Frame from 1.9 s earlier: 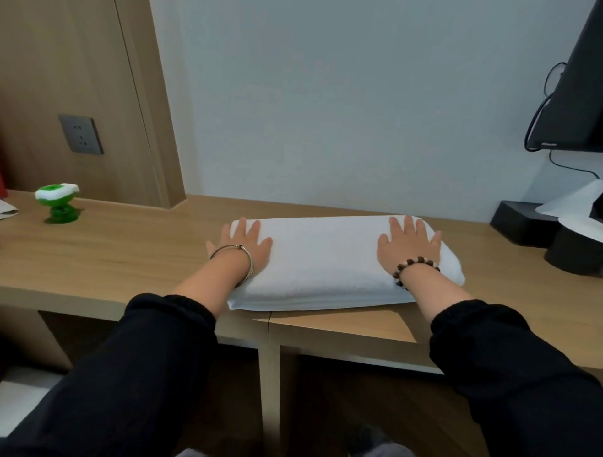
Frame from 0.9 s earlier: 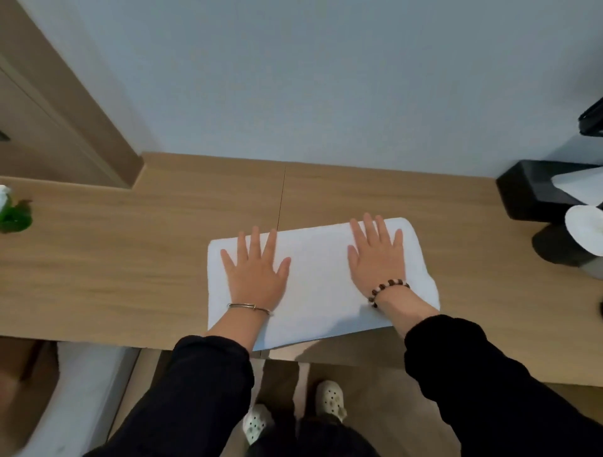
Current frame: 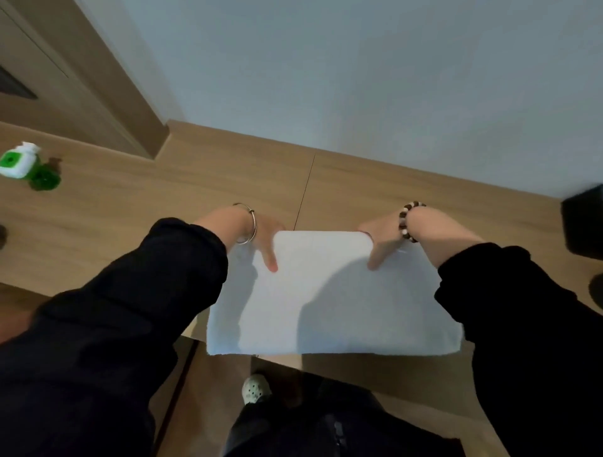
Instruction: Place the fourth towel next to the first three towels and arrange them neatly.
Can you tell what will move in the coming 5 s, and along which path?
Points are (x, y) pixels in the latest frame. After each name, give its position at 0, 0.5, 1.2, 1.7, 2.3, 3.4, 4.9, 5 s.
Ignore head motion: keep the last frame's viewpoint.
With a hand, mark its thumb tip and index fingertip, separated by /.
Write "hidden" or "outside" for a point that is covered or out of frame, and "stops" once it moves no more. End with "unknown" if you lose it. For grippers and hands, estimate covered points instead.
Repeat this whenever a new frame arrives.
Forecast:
thick white folded towel: (332, 290) (317, 293) outside outside outside outside outside outside
left hand: (271, 272)/(282, 250) (259, 281)/(261, 261) outside outside outside outside outside outside
right hand: (367, 269)/(362, 256) (347, 269)/(351, 252) outside outside outside outside outside outside

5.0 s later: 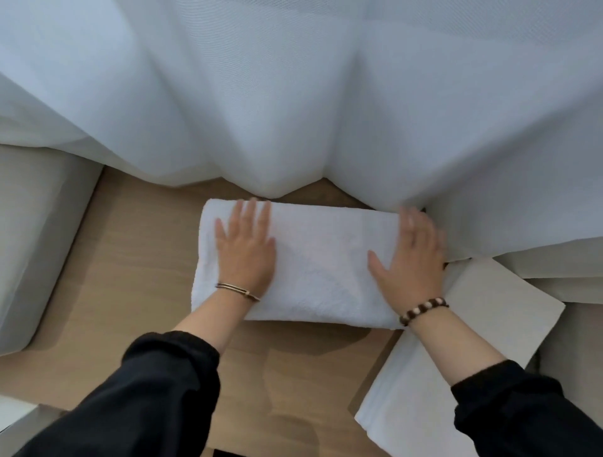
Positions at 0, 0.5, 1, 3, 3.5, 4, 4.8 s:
thick white folded towel: (313, 262) (313, 262) (313, 262) hidden (280, 272) (275, 272) (300, 254)
left hand: (269, 237)/(262, 199) (289, 246)/(287, 212) (235, 225)/(202, 210) (215, 288)/(206, 289) (217, 289)/(208, 290) (202, 288)/(209, 287) (253, 255)/(248, 222)
right hand: (371, 245)/(402, 211) (359, 250)/(376, 220) (361, 249)/(377, 220) unknown

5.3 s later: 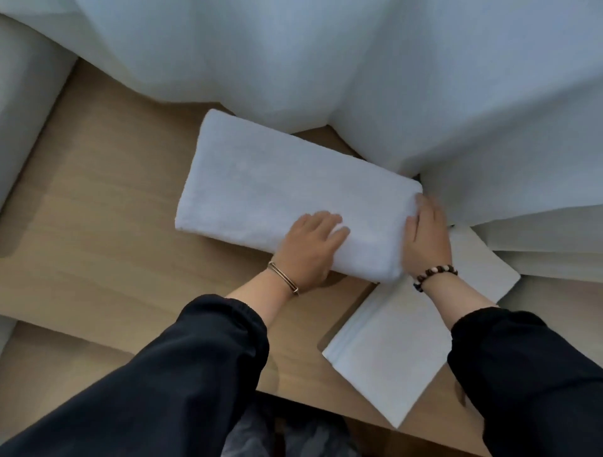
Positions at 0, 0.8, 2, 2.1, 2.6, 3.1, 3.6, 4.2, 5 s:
thin white folded towel: (415, 325) (431, 330) (405, 346) (412, 343) (299, 191) (307, 192) (319, 195) (316, 196) (308, 184)
left hand: (323, 244)/(338, 230) (385, 335)/(364, 315) (305, 316)/(292, 294) (303, 299)/(289, 277) (209, 127)/(198, 133) (214, 132)/(204, 162) (213, 142)/(209, 152) (206, 150)/(199, 169) (191, 181)/(182, 154)
right hand: (412, 216)/(420, 195) (401, 309)/(386, 276) (419, 319)/(438, 306) (429, 311)/(446, 297) (345, 165)/(379, 179) (417, 165)/(405, 187) (432, 179)/(418, 202) (425, 193)/(413, 215) (232, 162)/(226, 126)

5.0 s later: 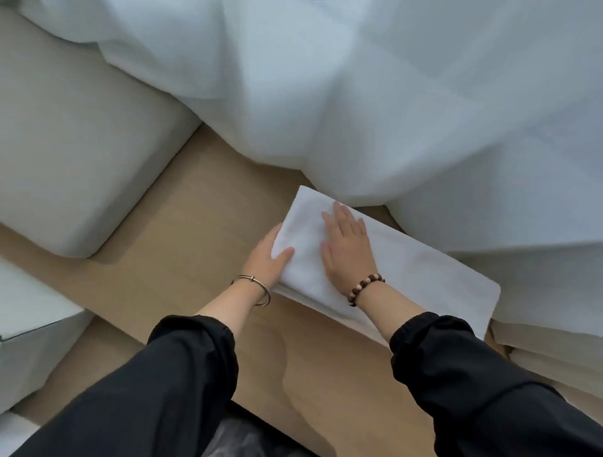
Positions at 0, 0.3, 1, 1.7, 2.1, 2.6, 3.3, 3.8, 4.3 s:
thin white folded towel: (386, 273) (374, 278) (381, 284) (382, 286) (380, 283) (379, 282) (388, 288) stops
left hand: (290, 246)/(284, 222) (297, 245)/(290, 215) (271, 228)/(290, 227) (272, 228)/(288, 229) (270, 229)/(289, 228) (295, 228)/(288, 226) (251, 236)/(265, 238) (280, 245)/(285, 235) (291, 233)/(292, 231)
right hand: (326, 240)/(325, 211) (308, 184)/(313, 196) (333, 179)/(331, 206) (323, 181)/(326, 202) (336, 176)/(337, 201) (312, 182)/(322, 203) (304, 178)/(310, 195) (318, 209)/(313, 212) (320, 207)/(314, 209)

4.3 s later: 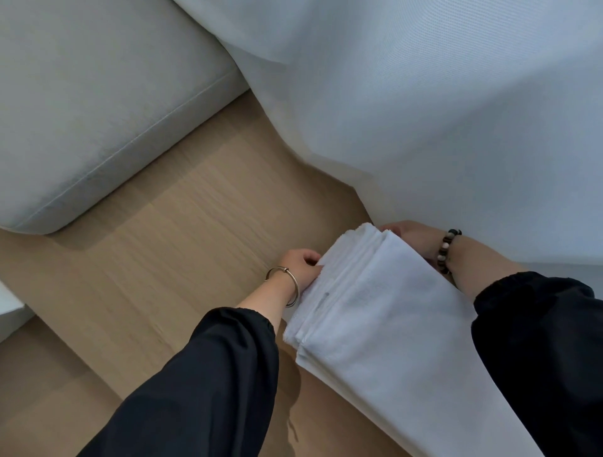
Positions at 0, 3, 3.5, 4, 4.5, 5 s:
left hand: (326, 265)/(328, 264) (277, 319)/(286, 318) (327, 331)/(345, 342) (377, 397)/(366, 411) (380, 382)/(345, 366) (356, 391)/(348, 375)
right hand: (375, 244)/(366, 244) (293, 275)/(289, 268) (425, 333)/(402, 312) outside outside/(445, 455) outside

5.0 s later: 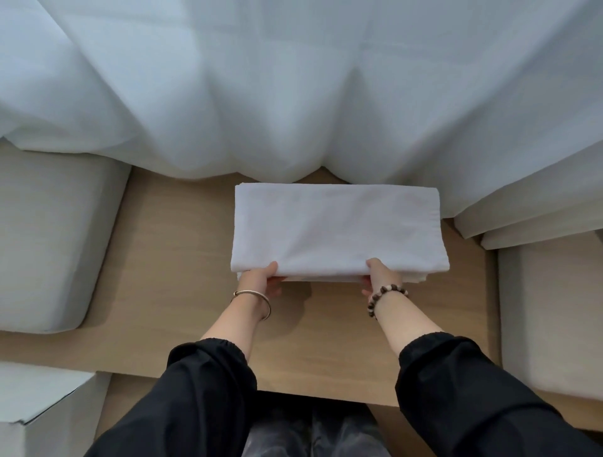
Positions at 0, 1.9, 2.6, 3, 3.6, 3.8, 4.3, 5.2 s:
thin white folded towel: (339, 229) (333, 235) (334, 239) (334, 250) (336, 250) (337, 239) (335, 245) (338, 247)
left hand: (276, 267)/(271, 264) (239, 268)/(236, 264) (267, 186)/(271, 183) (284, 181)/(271, 193) (283, 197)/(275, 196) (285, 185)/(277, 188) (299, 179)/(280, 191) (287, 184)/(264, 198)
right hand: (366, 265)/(369, 273) (387, 276)/(374, 281) (364, 178)/(364, 188) (353, 190)/(366, 200) (360, 194)/(364, 197) (360, 185)/(362, 186) (363, 205)/(365, 193) (359, 188)/(384, 200)

